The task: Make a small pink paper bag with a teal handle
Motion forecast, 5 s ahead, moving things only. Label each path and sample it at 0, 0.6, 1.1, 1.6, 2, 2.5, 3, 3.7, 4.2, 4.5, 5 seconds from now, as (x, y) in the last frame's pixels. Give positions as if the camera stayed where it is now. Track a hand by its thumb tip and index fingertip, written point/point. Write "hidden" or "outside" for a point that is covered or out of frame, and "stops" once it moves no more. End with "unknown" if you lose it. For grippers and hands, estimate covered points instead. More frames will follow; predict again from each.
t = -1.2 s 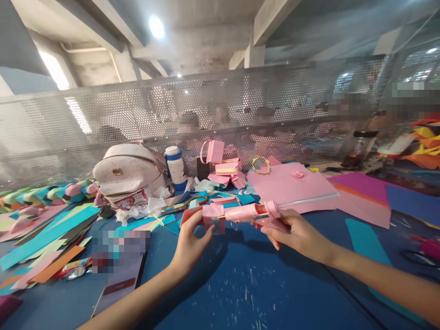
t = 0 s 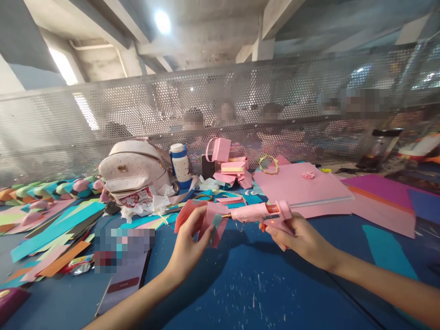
right hand: (264, 225)/(280, 243) (264, 229)/(272, 247) (265, 232)/(283, 256) (265, 230)/(285, 257) (265, 229)/(284, 255) (265, 229)/(285, 255) (265, 229)/(280, 251) (269, 222)/(272, 237) (268, 227)/(265, 228) (265, 231)/(259, 242) (266, 228)/(258, 237)

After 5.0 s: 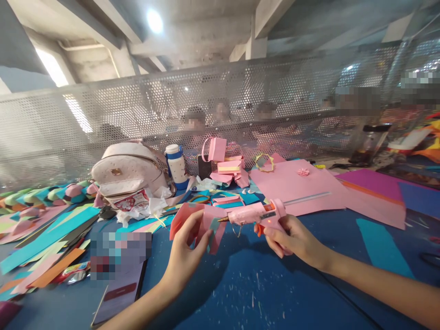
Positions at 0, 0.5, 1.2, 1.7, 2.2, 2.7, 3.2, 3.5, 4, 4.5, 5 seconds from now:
pink paper bag with teal stripe: (204, 221) (204, 223) (205, 223) (203, 222) (192, 203) (203, 211) stops
left hand: (210, 229)/(209, 213) (210, 231)/(208, 214) (209, 231)/(209, 214) (209, 229)/(207, 212) (201, 213)/(182, 192) (212, 223)/(209, 207) (215, 224)/(215, 212) stops
right hand: (262, 227)/(256, 236) (262, 224)/(258, 235) (262, 223)/(259, 232) (262, 221)/(260, 230) (263, 217)/(258, 227) (259, 232)/(265, 245) (258, 234)/(253, 236) (258, 237)/(264, 248) stops

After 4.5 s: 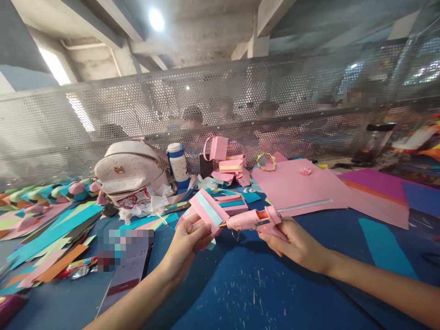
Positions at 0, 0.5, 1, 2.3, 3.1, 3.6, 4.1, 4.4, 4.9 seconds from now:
pink paper bag with teal stripe: (206, 212) (206, 211) (206, 212) (205, 212) (206, 212) (205, 211) (205, 210) (204, 210) (197, 202)
pink hot glue gun: (260, 220) (260, 218) (260, 217) (260, 215) (259, 217) (259, 216) (259, 215) (260, 213) (266, 204)
left hand: (217, 221)/(217, 212) (217, 221)/(218, 210) (216, 221)/(218, 211) (217, 222)/(219, 213) (217, 222)/(219, 212) (218, 223)/(218, 213) (217, 222)/(218, 212) (216, 220)/(218, 211) (201, 211)/(204, 204)
right hand: (259, 234)/(269, 249) (259, 232)/(268, 248) (260, 231)/(276, 247) (259, 226)/(277, 244) (259, 227)/(262, 239) (259, 227)/(262, 240) (260, 227)/(261, 238) (260, 224)/(262, 235) (263, 212)/(260, 220)

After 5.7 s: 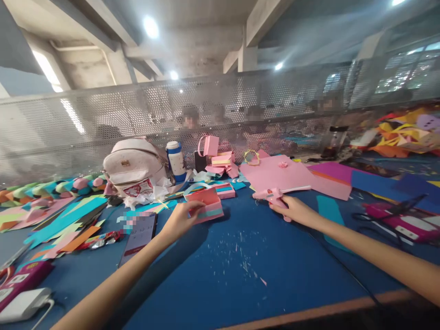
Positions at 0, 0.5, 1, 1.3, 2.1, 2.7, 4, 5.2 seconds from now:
pink paper bag with teal stripe: (206, 204) (204, 215) (204, 216) (204, 217) (207, 216) (207, 211) (211, 218) (210, 220)
left hand: (199, 209)/(207, 207) (185, 207)/(188, 205) (187, 205)/(195, 195) (187, 204)/(196, 199) (202, 237)/(195, 197) (197, 218)/(187, 191) (204, 222)/(208, 211) (210, 224)/(207, 209)
right hand: (269, 205)/(276, 210) (271, 240)/(270, 240) (218, 215)/(218, 215) (223, 206)/(222, 205) (213, 223)/(213, 208) (216, 210)/(216, 200) (215, 216)/(215, 196) (216, 214)/(214, 197)

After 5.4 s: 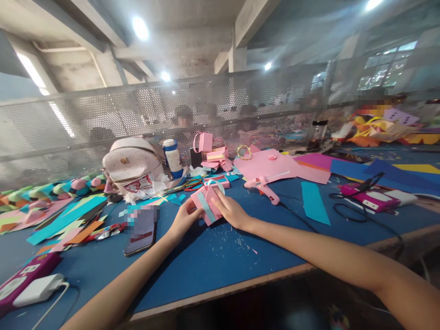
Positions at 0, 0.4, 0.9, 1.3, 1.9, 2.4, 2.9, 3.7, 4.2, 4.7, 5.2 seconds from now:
left hand: (207, 207)/(205, 197) (203, 203)/(205, 194) (204, 204)/(204, 198) (210, 209)/(208, 199) (210, 209)/(210, 198) (205, 205)/(210, 195) (206, 207)/(210, 199) (189, 194)/(198, 193) (192, 195)/(201, 193) stops

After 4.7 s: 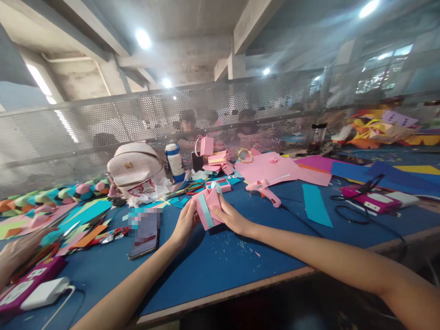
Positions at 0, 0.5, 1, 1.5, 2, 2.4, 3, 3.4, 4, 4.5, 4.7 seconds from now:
left hand: (196, 199)/(203, 196) (196, 200)/(204, 196) (196, 199)/(203, 196) (205, 206)/(205, 195) (208, 209)/(206, 194) (210, 211)/(207, 195) (209, 210)/(209, 195) (208, 210)/(209, 195) (206, 206)/(208, 195) (195, 199)/(198, 195) (198, 202)/(200, 201)

